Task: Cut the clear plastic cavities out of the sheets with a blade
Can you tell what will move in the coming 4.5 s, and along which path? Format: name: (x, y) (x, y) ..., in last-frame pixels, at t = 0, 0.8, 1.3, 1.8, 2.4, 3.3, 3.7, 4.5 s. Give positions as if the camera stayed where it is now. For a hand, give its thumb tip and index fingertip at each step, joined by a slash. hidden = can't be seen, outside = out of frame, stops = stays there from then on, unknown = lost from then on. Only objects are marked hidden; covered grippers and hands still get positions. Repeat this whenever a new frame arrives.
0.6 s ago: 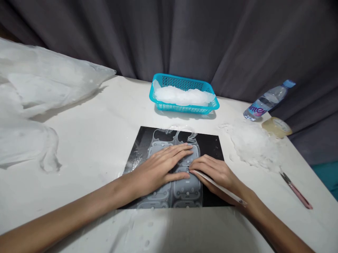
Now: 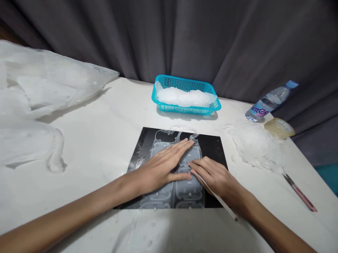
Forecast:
white-handled craft knife: (214, 195) (247, 166) (206, 164) (202, 172) (213, 181) (208, 176) (204, 175) (229, 184)
clear plastic cavity piece: (190, 157) (183, 138) (182, 146) (162, 130) (183, 151) (184, 120) (168, 94) (194, 149)
left hand: (191, 178)/(194, 143) (194, 139)/(187, 141) (195, 147)/(187, 145) (170, 124)/(163, 127) (194, 146)/(189, 147) (190, 115)/(185, 119) (178, 98)/(176, 92) (198, 137)/(189, 138)
right hand: (196, 171)/(187, 164) (222, 143)/(209, 144) (196, 151)/(193, 143) (204, 152)/(199, 154) (199, 158)/(197, 150) (201, 154)/(200, 144) (197, 155)/(196, 150) (207, 158)/(206, 148)

